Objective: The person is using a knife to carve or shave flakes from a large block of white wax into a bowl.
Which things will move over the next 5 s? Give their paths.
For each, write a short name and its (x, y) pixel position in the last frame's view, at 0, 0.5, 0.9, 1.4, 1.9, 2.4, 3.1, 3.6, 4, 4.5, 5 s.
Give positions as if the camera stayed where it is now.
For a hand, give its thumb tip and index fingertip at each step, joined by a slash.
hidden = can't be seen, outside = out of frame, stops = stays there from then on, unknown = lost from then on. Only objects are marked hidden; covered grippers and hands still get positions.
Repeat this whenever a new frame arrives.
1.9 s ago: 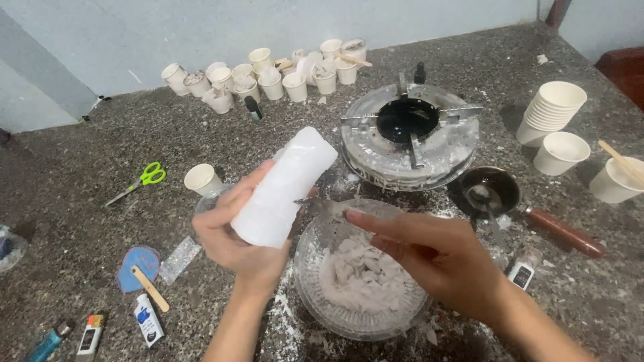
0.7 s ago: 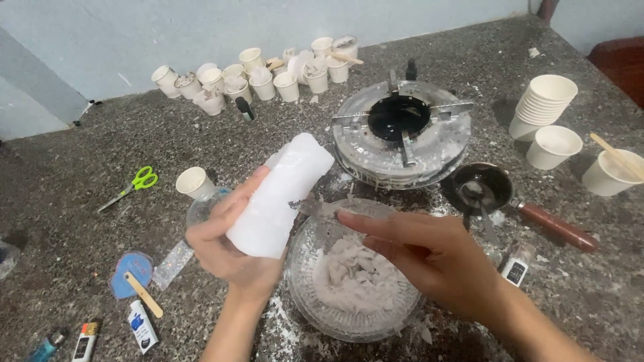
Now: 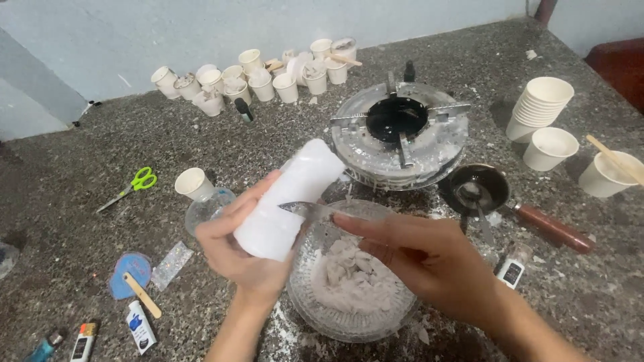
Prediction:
large white wax block: (289, 200) (273, 192) (277, 194) (281, 195) (284, 196) (287, 197) (298, 203) (284, 193) (282, 190) (284, 192) (287, 193)
knife with yellow handle: (328, 214) (334, 205) (338, 207) (342, 207) (343, 207) (341, 208) (332, 214) (338, 203) stops
left hand: (315, 213)/(247, 208) (298, 205)/(230, 205) (298, 206)/(235, 207) (302, 207)/(241, 206) (307, 208)/(243, 207) (313, 211)/(246, 207) (314, 216)/(257, 207) (308, 207)/(243, 206) (306, 202)/(243, 204) (306, 202)/(246, 203) (311, 207)/(250, 206)
right hand: (365, 251)/(342, 219) (369, 245)/(350, 211) (370, 245)/(350, 214) (370, 243)/(349, 215) (373, 244)/(352, 213) (373, 244)/(352, 214) (368, 250)/(346, 219) (372, 243)/(352, 207) stops

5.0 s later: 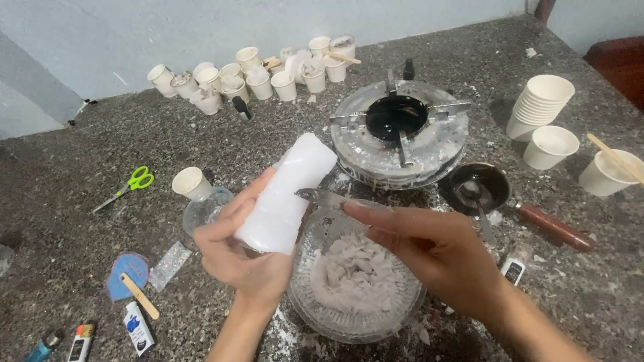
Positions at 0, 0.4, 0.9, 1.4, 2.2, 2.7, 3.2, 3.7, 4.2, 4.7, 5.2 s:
large white wax block: (286, 193) (286, 194) (288, 194) (291, 196) (294, 199) (299, 197) (241, 226) (324, 259) (354, 257) (337, 237) (337, 241)
knife with yellow handle: (342, 202) (342, 202) (342, 203) (342, 204) (331, 216) (353, 223) (382, 216) (393, 191) (411, 200) (407, 190) (388, 197)
left hand: (311, 207)/(248, 207) (311, 207)/(249, 205) (312, 204)/(253, 207) (315, 206)/(253, 203) (305, 212)/(253, 212) (312, 214)/(264, 203) (274, 238)/(192, 233) (356, 279)/(271, 251) (378, 277)/(311, 241) (355, 243)/(293, 229) (354, 250)/(324, 205)
right hand: (374, 241)/(353, 208) (372, 240)/(352, 207) (373, 240)/(351, 207) (370, 242)/(350, 208) (364, 252)/(343, 224) (359, 241)/(355, 163) (374, 233)/(357, 190) (379, 203)/(387, 187) (386, 193)/(385, 208) (407, 205)/(398, 187) (399, 210)/(407, 227)

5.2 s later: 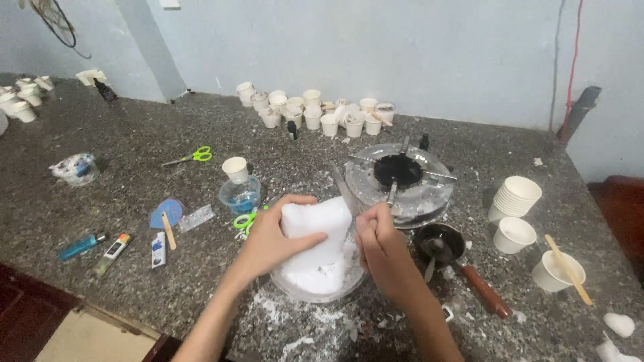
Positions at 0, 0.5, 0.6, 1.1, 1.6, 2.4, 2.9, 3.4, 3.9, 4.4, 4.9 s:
large white wax block: (315, 229) (314, 228) (311, 228) (308, 226) (307, 222) (303, 219) (308, 220) (307, 212) (303, 213) stops
knife with yellow handle: (356, 209) (353, 214) (350, 215) (349, 217) (347, 215) (340, 212) (336, 214) (330, 200) (333, 207) (344, 203) (336, 205)
left hand: (323, 238)/(316, 204) (309, 231)/(288, 231) (307, 234)/(285, 231) (303, 236)/(284, 232) (303, 238)/(292, 233) (304, 239)/(283, 233) (305, 239)/(287, 233) (304, 240)/(288, 219) (303, 237)/(299, 199) (301, 233)/(297, 199) (300, 226)/(283, 219)
right hand: (360, 221)/(362, 234) (357, 223)/(351, 242) (355, 229)/(356, 241) (350, 230)/(350, 241) (346, 225)/(342, 245) (339, 221)/(339, 250) (336, 220)/(339, 249) (333, 211)/(330, 236) (332, 213)/(333, 242) (344, 212)/(349, 228) (335, 217)/(339, 207)

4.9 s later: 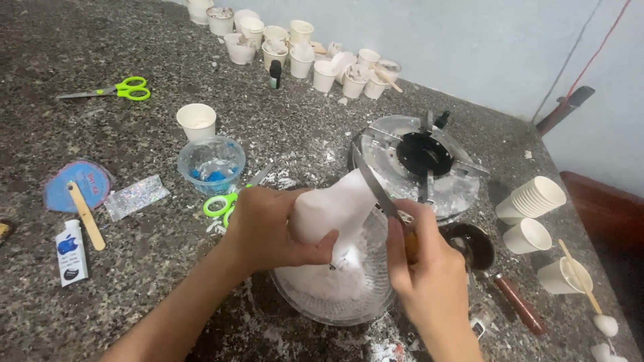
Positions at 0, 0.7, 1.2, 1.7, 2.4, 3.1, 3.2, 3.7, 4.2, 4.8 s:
knife with yellow handle: (391, 210) (359, 225) (363, 216) (359, 225) (361, 220) (362, 225) (363, 225) (367, 225) (366, 222) (372, 217)
left hand: (334, 236)/(305, 222) (329, 228)/(296, 222) (329, 231)/(295, 227) (330, 235)/(303, 224) (329, 236)/(301, 226) (338, 241)/(324, 207) (336, 242)/(325, 204) (330, 237)/(309, 216) (330, 240)/(305, 220) (330, 245)/(309, 216)
right hand: (391, 229)/(393, 212) (364, 247)/(349, 215) (371, 240)/(359, 210) (365, 251)/(352, 222) (366, 241)/(356, 215) (374, 250)/(363, 225) (375, 250)/(368, 227) (375, 241)/(368, 226) (376, 239)/(369, 223) (386, 239)/(372, 236)

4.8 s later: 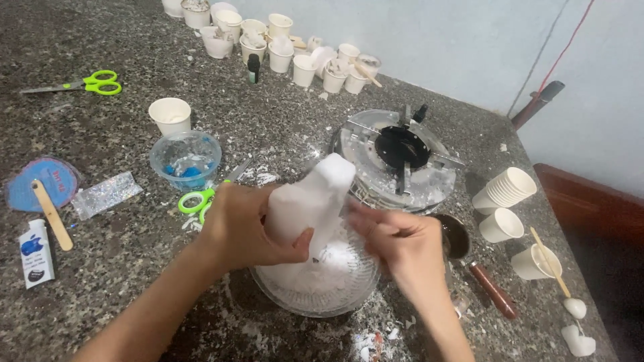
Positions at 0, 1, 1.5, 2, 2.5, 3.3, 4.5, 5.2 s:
large white wax block: (310, 202) (317, 204) (324, 214) stops
knife with yellow handle: (348, 208) (344, 217) (351, 225) (366, 209) (354, 228) (358, 225) (354, 228) (360, 223)
left hand: (307, 237)/(287, 209) (313, 242)/(305, 190) (318, 254)/(310, 205) (319, 254)/(315, 204) (316, 253)/(311, 204) (317, 252)/(308, 200) (321, 256)/(310, 203) (320, 256)/(307, 206)
right hand: (362, 230)/(348, 227) (356, 235)/(339, 202) (357, 244)/(362, 181) (369, 229)/(364, 186) (360, 247)/(364, 183) (359, 244)/(367, 182) (360, 248)/(369, 188) (363, 239)/(364, 186)

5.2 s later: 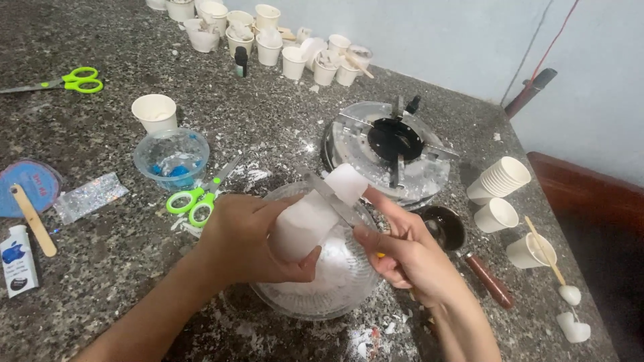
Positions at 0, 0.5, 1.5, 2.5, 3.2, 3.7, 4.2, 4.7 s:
large white wax block: (317, 212) (318, 213) (318, 214) (321, 218) (322, 218) (322, 223) (329, 227) (328, 231)
knife with yellow handle: (354, 219) (357, 213) (356, 221) (362, 217) (359, 200) (381, 199) stops
left hand: (314, 254)/(299, 204) (313, 254)/(299, 200) (313, 255)/(302, 202) (315, 260)/(312, 203) (317, 261)/(311, 204) (318, 261)/(310, 207) (322, 269)/(318, 210) (322, 269)/(322, 211)
right hand: (357, 236)/(357, 181) (364, 243)/(360, 183) (362, 240)/(363, 187) (376, 250)/(386, 191) (374, 219)/(363, 194) (396, 222)/(398, 233) (397, 209)/(395, 223) (395, 211)/(403, 243)

